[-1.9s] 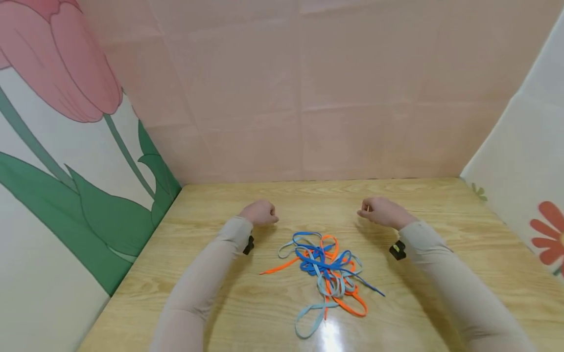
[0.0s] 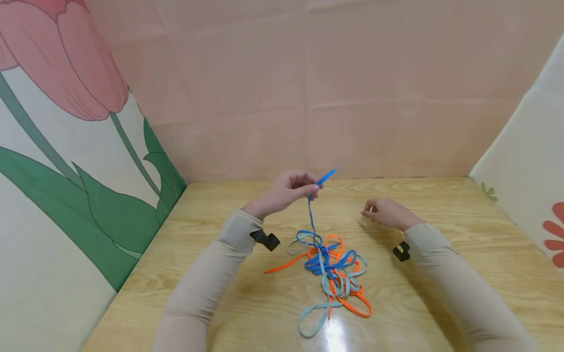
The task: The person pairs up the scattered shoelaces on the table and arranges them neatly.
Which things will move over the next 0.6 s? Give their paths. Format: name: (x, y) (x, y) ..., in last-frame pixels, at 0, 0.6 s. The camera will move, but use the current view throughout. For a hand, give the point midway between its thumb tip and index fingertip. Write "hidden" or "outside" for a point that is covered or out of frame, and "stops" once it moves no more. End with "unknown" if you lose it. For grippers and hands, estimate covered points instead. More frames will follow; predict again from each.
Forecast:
blue shoelace: (315, 238) (291, 208)
left hand: (330, 190) (285, 134)

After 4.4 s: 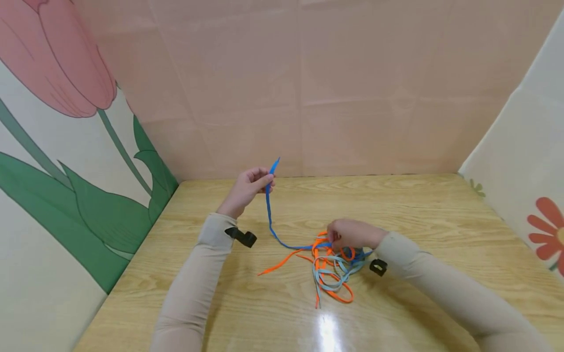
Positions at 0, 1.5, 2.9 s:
orange shoelace: (333, 274) (333, 274) (318, 240)
left hand: (284, 177) (262, 157) (272, 166)
right hand: (343, 246) (355, 205) (324, 217)

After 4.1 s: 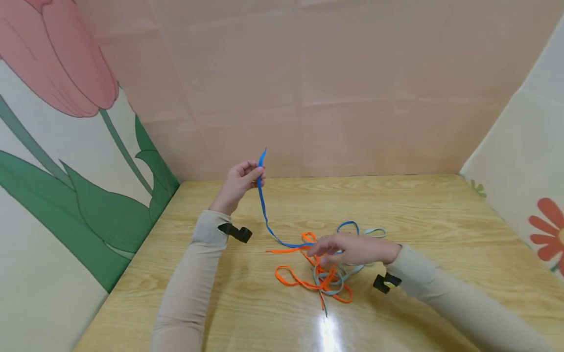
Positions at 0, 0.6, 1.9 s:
blue shoelace: (285, 244) (294, 246) (301, 242)
left hand: (274, 169) (273, 169) (261, 162)
right hand: (325, 257) (376, 234) (383, 205)

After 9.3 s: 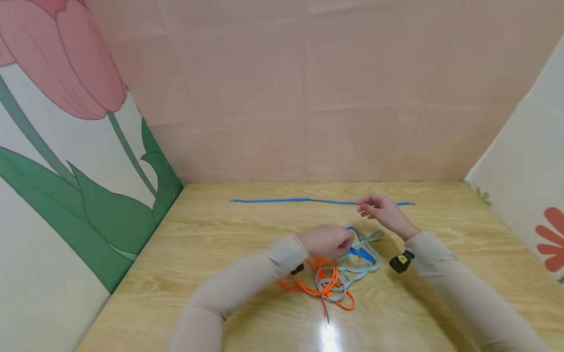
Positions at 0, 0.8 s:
blue shoelace: (358, 249) (338, 241)
left hand: (356, 250) (325, 224)
right hand: (371, 204) (367, 220)

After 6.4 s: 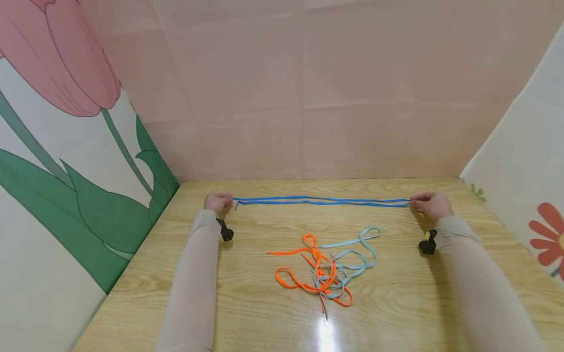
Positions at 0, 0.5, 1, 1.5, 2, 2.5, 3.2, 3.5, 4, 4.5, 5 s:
orange shoelace: (313, 251) (313, 251) (313, 251) (313, 251) (313, 251) (314, 252) (307, 241) (301, 241) (296, 237) (291, 239) (299, 233)
left hand: (241, 197) (236, 196) (245, 188) (277, 192) (295, 243) (288, 254) (301, 197) (282, 169) (274, 170) (280, 175) (278, 174)
right hand: (421, 201) (426, 196) (410, 189) (391, 199) (381, 203) (380, 204) (375, 206) (373, 207) (347, 222) (307, 249) (316, 243)

